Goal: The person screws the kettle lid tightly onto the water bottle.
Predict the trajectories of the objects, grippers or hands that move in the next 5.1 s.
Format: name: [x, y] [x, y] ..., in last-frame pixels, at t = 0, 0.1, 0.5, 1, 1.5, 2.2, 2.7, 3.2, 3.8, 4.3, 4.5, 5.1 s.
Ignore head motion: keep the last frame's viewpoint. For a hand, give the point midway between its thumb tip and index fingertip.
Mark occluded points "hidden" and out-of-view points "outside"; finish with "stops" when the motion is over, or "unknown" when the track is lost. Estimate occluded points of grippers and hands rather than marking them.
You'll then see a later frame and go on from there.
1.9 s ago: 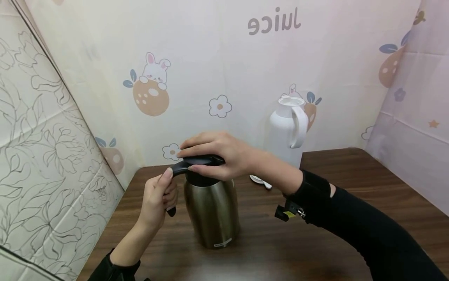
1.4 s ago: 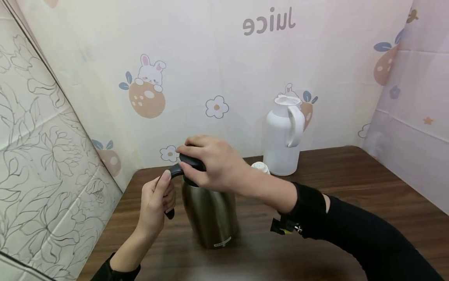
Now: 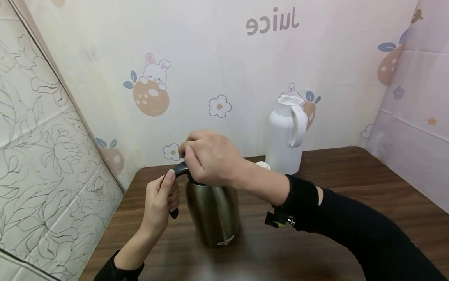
black thermos lid: hidden hidden [200, 160] [197, 161] [192, 158] [198, 158] [198, 158] [191, 157] [192, 156] [203, 151] [203, 151] [203, 146]
left hand: [176, 186] [176, 186] [175, 187] [177, 186] [177, 186] [176, 187] [177, 187] [177, 188] [176, 187] [176, 187] [176, 186] [187, 190]
right hand: [191, 156] [192, 157] [186, 165] [194, 162] [190, 161] [189, 162] [188, 162] [188, 159] [189, 155] [209, 158] [221, 161] [222, 165]

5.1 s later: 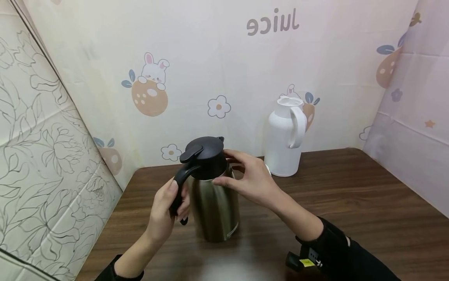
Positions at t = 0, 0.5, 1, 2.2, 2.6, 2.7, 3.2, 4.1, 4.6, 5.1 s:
steel thermos jug with black handle: [214, 203] [213, 197] hidden [191, 157] [186, 153] stops
black thermos lid: [203, 148] [199, 144] hidden [179, 116] [173, 113] stops
left hand: [187, 192] [205, 197] unknown
right hand: [223, 167] [229, 163] [255, 169] [271, 175] [270, 176] [270, 176] [271, 176] [277, 174] [282, 173] [287, 172]

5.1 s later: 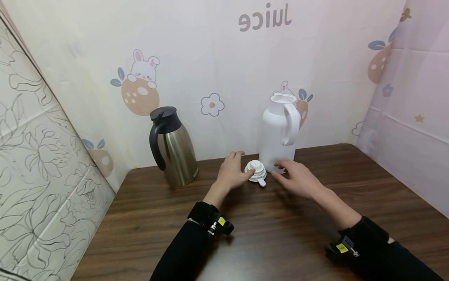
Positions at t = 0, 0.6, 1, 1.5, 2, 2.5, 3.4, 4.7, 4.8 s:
white thermos lid: [255, 170] [260, 171] [259, 179] [257, 188] [253, 189] [252, 188] [257, 174] [259, 166] [260, 166]
left hand: [256, 161] [271, 168] [270, 176] [268, 185] [248, 172] [232, 170] stops
right hand: [281, 170] [284, 170] [285, 170] [282, 174] [269, 180] [257, 184] [263, 173] [271, 157] [271, 156]

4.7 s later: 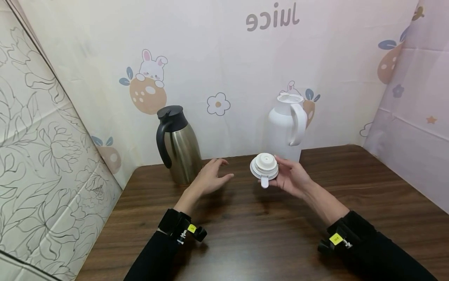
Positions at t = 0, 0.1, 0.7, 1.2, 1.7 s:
white thermos lid: [265, 166] [265, 166] [273, 169] [273, 184] hidden
left hand: [237, 169] [237, 169] [240, 168] [274, 138] unknown
right hand: [276, 157] [277, 157] [277, 157] [276, 170] unknown

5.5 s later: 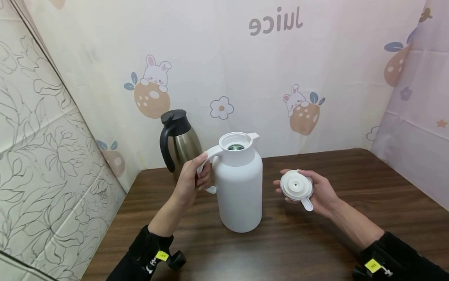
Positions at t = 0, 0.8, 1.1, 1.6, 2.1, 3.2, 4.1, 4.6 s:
white thermos lid: [296, 186] [290, 139] [265, 125] [234, 130] [230, 139] [223, 139] [233, 138] [230, 141]
right hand: [298, 172] [293, 120] [264, 109] [226, 124] [222, 139] [223, 137] [233, 144] [228, 142]

